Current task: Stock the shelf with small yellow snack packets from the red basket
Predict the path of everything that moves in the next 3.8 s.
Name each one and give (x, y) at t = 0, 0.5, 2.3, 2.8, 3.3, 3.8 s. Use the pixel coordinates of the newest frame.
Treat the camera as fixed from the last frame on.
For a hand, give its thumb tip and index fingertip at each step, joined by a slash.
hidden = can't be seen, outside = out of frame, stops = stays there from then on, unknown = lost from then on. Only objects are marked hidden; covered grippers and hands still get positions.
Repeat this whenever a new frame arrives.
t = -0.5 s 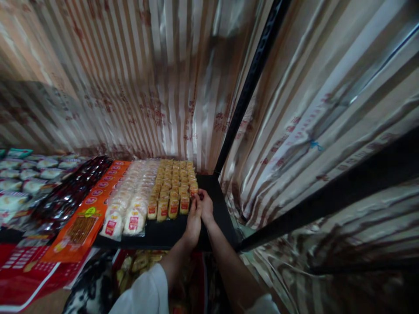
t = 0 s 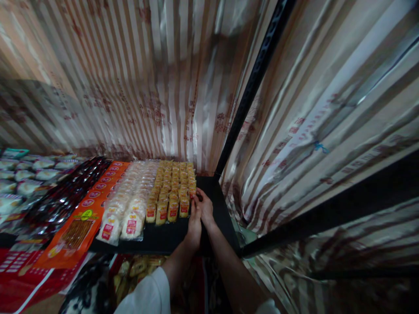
small yellow snack packet: hidden hidden (168, 290) (174, 273) (195, 240) (197, 205)
right hand: (194, 195)/(195, 189) (193, 196)/(194, 189) (169, 306)/(165, 286) (175, 281)/(181, 256) (194, 252)/(200, 236) (199, 212)/(201, 199)

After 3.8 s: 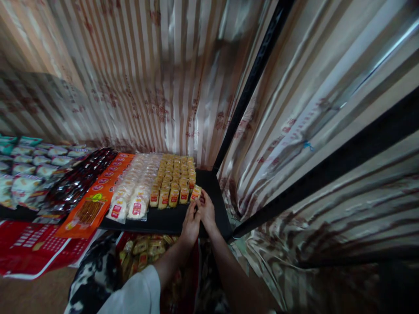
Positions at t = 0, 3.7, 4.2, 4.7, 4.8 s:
small yellow snack packet: hidden (172, 257) (182, 235) (199, 203) (199, 199)
left hand: (200, 210)/(196, 202) (168, 267)/(171, 259) (180, 244)/(177, 240) (192, 215)/(193, 205) (193, 214)/(194, 203)
right hand: (197, 199)/(200, 189) (177, 264)/(173, 252) (185, 240)/(185, 226) (199, 208)/(200, 200) (200, 204)/(200, 197)

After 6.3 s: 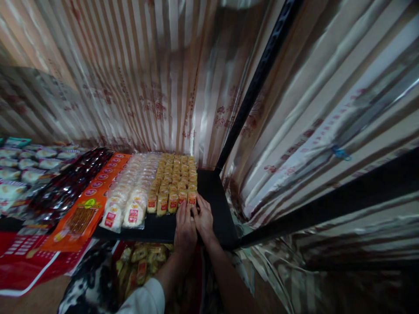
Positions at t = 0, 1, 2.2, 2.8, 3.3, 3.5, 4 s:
left hand: (190, 219)/(190, 204) (195, 217)/(197, 205) (195, 217)/(195, 204) (196, 218)/(195, 205) (195, 218)/(196, 206) (195, 218)/(196, 205) (184, 249)/(192, 239)
right hand: (195, 205)/(195, 194) (197, 206)/(195, 192) (205, 174)/(197, 170) (202, 165)/(191, 164) (206, 163)/(196, 163) (215, 173)/(205, 170) (206, 263)/(196, 252)

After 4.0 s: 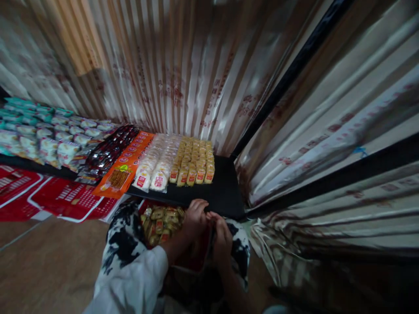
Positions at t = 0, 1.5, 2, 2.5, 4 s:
small yellow snack packet: hidden hidden hidden (180, 219) (212, 194)
left hand: (201, 210)/(208, 205) (170, 221)/(175, 214) (171, 226)/(176, 216) unknown
right hand: (220, 219)/(212, 213) (177, 216)/(176, 214) (180, 217)/(181, 215) (187, 228)/(187, 218) (225, 191)/(218, 187)

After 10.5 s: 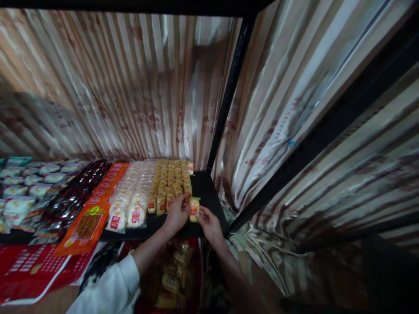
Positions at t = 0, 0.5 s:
small yellow snack packet: (194, 208) (200, 171)
left hand: (187, 207)/(189, 199) (201, 181)/(202, 176)
right hand: (193, 215)/(192, 210) (201, 179)/(200, 175)

